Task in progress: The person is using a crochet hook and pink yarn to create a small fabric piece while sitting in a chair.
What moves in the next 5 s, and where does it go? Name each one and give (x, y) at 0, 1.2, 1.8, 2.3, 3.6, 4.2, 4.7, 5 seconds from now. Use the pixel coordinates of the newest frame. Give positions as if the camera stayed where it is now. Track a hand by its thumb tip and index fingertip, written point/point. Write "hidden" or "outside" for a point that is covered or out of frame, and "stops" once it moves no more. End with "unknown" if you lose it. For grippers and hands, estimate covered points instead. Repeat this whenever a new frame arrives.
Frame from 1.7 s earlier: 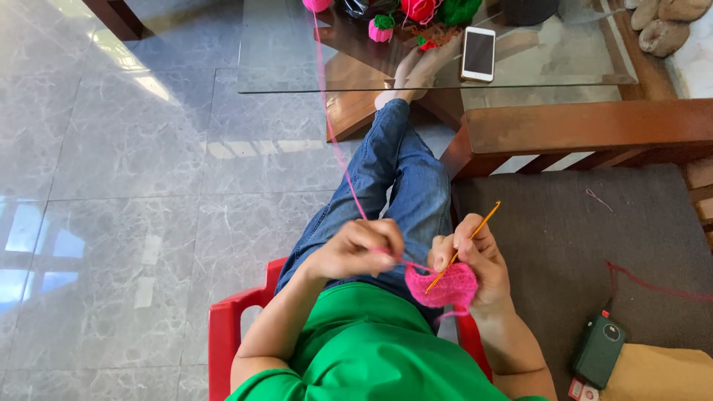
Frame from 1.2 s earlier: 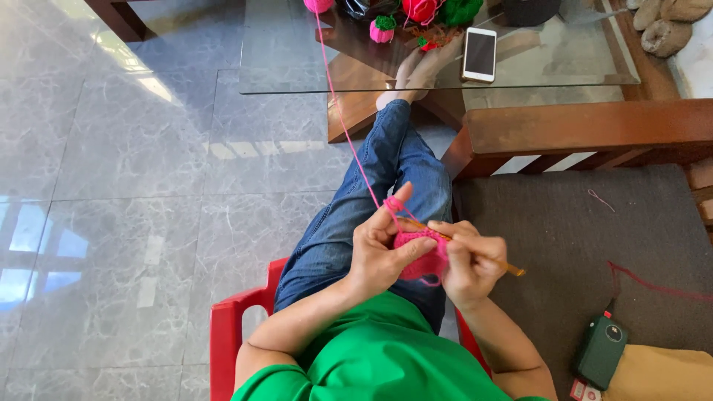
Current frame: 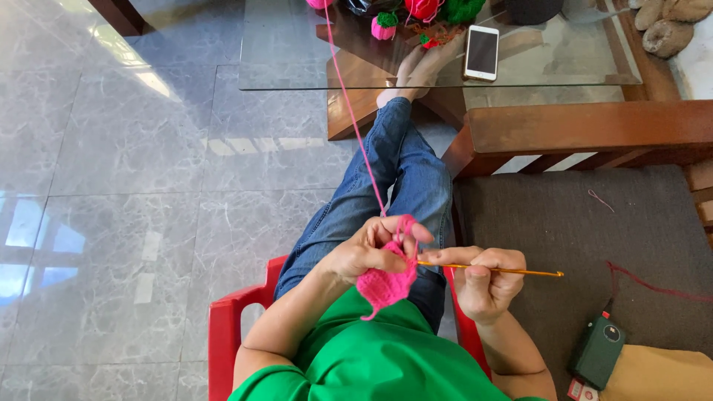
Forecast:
orange crochet hook: (488, 268) (447, 235) (454, 227) (441, 227) (466, 228) (472, 238) (452, 270) (433, 264)
pink crocheted fabric piece: (387, 281) (411, 246) (399, 270) (414, 256) (413, 247) (398, 257) (396, 243) (397, 249)
left hand: (406, 268)/(426, 235) (422, 237)/(418, 208) (419, 266)/(426, 218) (430, 242)/(414, 227) (419, 265)/(378, 168) (406, 258)/(395, 178) (403, 239)/(387, 183) (414, 237)/(376, 172)
right hand: (478, 272)/(470, 277) (438, 228)/(437, 236) (451, 223)/(448, 228) (443, 217)/(438, 225) (466, 226)/(465, 231) (466, 234)/(466, 241) (430, 256)/(429, 248) (410, 252)/(425, 255)

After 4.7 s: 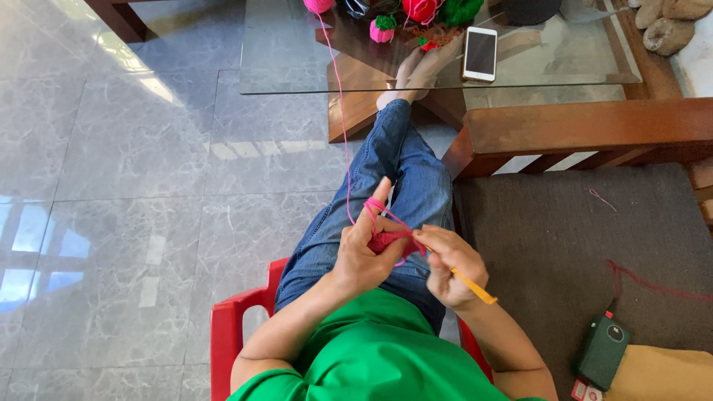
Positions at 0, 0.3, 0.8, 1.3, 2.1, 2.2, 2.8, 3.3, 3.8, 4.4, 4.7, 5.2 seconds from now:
orange crochet hook: (451, 270) (432, 264) (464, 282) (475, 240) (441, 253) (448, 250) (477, 259) (456, 258) (453, 258) (463, 290) (471, 295) (470, 256)
pink crocheted fabric piece: (396, 244) (397, 249) (402, 270) (405, 265) (396, 255) (400, 257) (394, 272) (415, 263) (405, 265) (399, 267) (384, 275) (379, 287)
left hand: (402, 240)/(385, 184) (413, 238)/(375, 173) (407, 261)/(404, 190) (412, 258)/(412, 191) (415, 250)/(381, 173) (415, 251)/(385, 174) (409, 260)/(412, 199) (424, 256)/(405, 188) (414, 247)/(397, 188) (412, 244)/(408, 191) (404, 251)/(420, 219) (402, 276)/(425, 250)
right hand: (429, 256)/(428, 248) (409, 253)/(424, 255) (444, 278)/(444, 275) (466, 240)/(469, 242) (421, 257)/(426, 250) (434, 250)/(441, 245) (459, 257)/(461, 257) (445, 254)/(449, 253) (437, 257)/(439, 248) (449, 291)/(454, 283) (466, 300)/(470, 285) (466, 260)/(463, 263)

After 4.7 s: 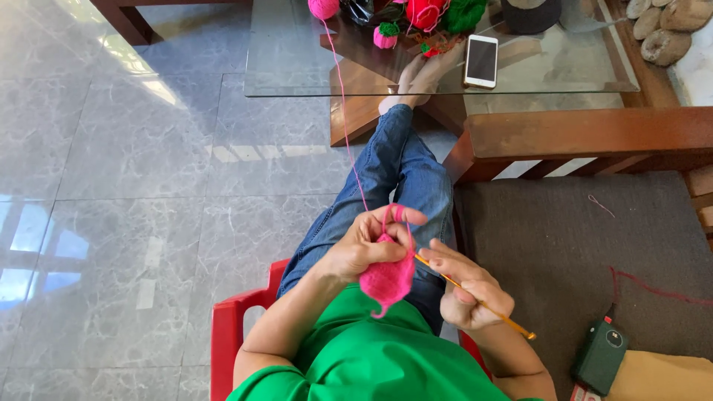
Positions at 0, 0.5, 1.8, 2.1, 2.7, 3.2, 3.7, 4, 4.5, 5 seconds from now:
orange crochet hook: (472, 295) (472, 257) (520, 249) (498, 243) (468, 208) (470, 215) (433, 236) (464, 242) (473, 210) (466, 224)
pink crocheted fabric piece: (387, 275) (381, 287) (501, 296) (478, 289) (452, 256) (426, 234) (404, 230) (419, 237) (417, 242) (405, 253)
left hand: (406, 252)/(422, 220) (404, 276)/(427, 251) (379, 229)/(361, 239) (386, 224)/(388, 162) (404, 210)/(402, 161) (427, 267)/(419, 178) (421, 223)/(403, 172) (414, 226)/(414, 183) (422, 252)/(426, 214) (400, 258)/(413, 245)
right hand: (468, 300)/(472, 286) (468, 261)/(464, 264) (516, 244)/(518, 250) (492, 241)/(492, 241) (465, 201)/(463, 206) (455, 205)/(457, 210) (411, 230)/(431, 237) (446, 241)/(442, 228) (473, 204)/(475, 208) (459, 217)/(466, 224)

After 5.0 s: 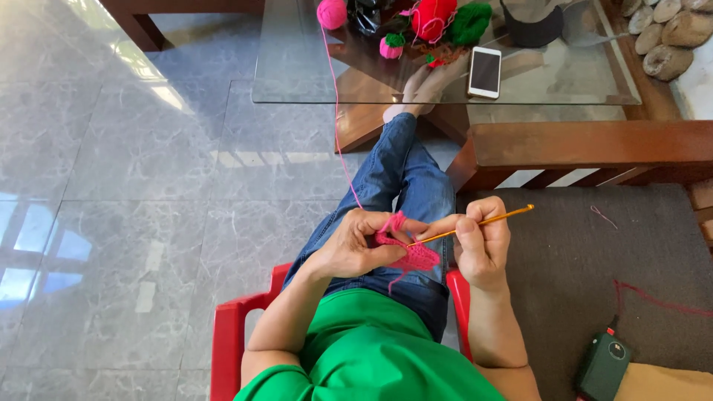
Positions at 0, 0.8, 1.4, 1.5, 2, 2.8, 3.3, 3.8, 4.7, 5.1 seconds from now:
orange crochet hook: (470, 226) (431, 235) (457, 235) (480, 241) (478, 215) (445, 224) (460, 233) (472, 228) (455, 222) (462, 243)
pink crocheted fabric piece: (409, 254) (401, 225) (415, 233) (415, 234) (411, 242) (407, 231) (402, 236) (395, 270) (419, 261) (426, 277)
left hand: (404, 259)/(417, 247) (414, 219)/(404, 184) (418, 218)/(417, 185) (418, 228)/(416, 192) (415, 241)/(416, 216) (414, 222)/(375, 162) (404, 226)/(383, 164) (402, 256)/(419, 210) (352, 226)/(364, 253) (393, 207)/(381, 159)
right hand: (463, 220)/(470, 227) (413, 228)/(423, 233) (446, 236)/(446, 234) (459, 236)/(458, 239) (478, 207)/(484, 209) (426, 224)/(445, 225) (448, 234)/(451, 233) (470, 224)/(470, 230) (460, 215)/(460, 222) (463, 235)/(463, 242)

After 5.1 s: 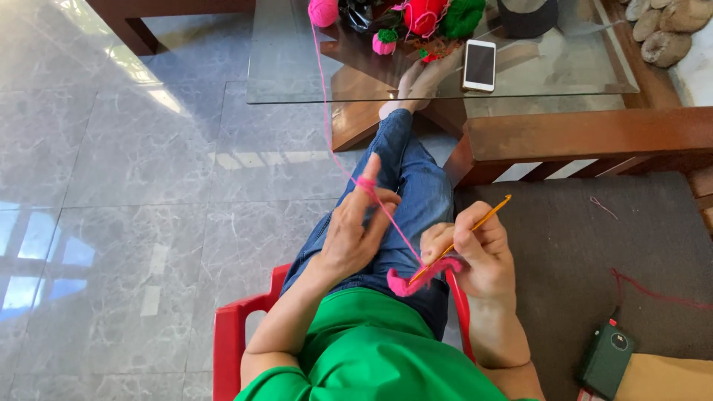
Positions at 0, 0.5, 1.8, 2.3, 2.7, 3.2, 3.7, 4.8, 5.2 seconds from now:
orange crochet hook: (459, 241) (457, 231) (483, 243) (447, 241) (442, 222) (471, 249) (476, 256) (481, 221) (448, 215)
pink crocheted fabric piece: (423, 276) (408, 232) (388, 268) (404, 242) (403, 237) (395, 250) (376, 279) (408, 255) (410, 236)
left hand: (390, 205)/(375, 158) (418, 230)/(382, 160) (400, 258)/(415, 209) (412, 231)/(378, 175) (403, 226)/(364, 170) (398, 231)/(386, 179) (393, 271)/(420, 239) (414, 253)/(418, 219) (422, 231)/(408, 191)
right hand: (459, 233)/(460, 240) (448, 227)/(454, 230) (485, 248)/(480, 251) (427, 239)/(442, 244) (434, 223)/(446, 222) (460, 248)/(461, 258) (469, 258)/(475, 256) (477, 217)/(485, 214) (443, 209)/(449, 212)

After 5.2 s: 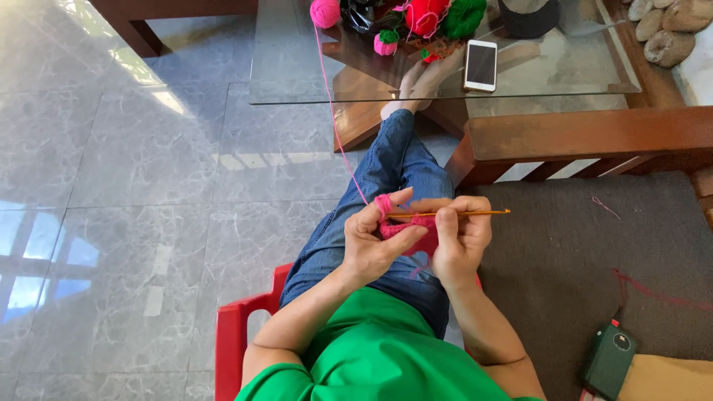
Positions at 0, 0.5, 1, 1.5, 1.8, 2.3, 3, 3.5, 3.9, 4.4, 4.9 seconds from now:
orange crochet hook: (448, 214) (494, 224) (523, 240) (488, 242) (471, 215) (459, 228) (463, 211) (469, 218) (456, 245) (418, 245) (448, 262)
pink crocheted fabric piece: (410, 235) (466, 271) (488, 293) (462, 296) (444, 268) (411, 239) (408, 236) (402, 236) (397, 229) (390, 221) (410, 257)
left hand: (422, 230)/(408, 191) (372, 196)/(377, 204) (341, 212)/(367, 168) (394, 232)/(396, 186) (379, 210)/(406, 199) (421, 232)/(372, 161) (409, 247)/(380, 166) (409, 249)/(384, 169) (406, 228)/(380, 168) (405, 221)/(382, 177) (409, 255)/(398, 199)
right hand: (442, 208)/(449, 212) (496, 207)/(496, 211) (526, 237)/(523, 232) (493, 238)/(490, 237) (468, 208)/(472, 211) (445, 219)/(433, 222) (470, 204)/(471, 207) (467, 214)/(470, 215) (427, 237)/(414, 225) (407, 239)/(416, 237) (443, 267)/(448, 269)

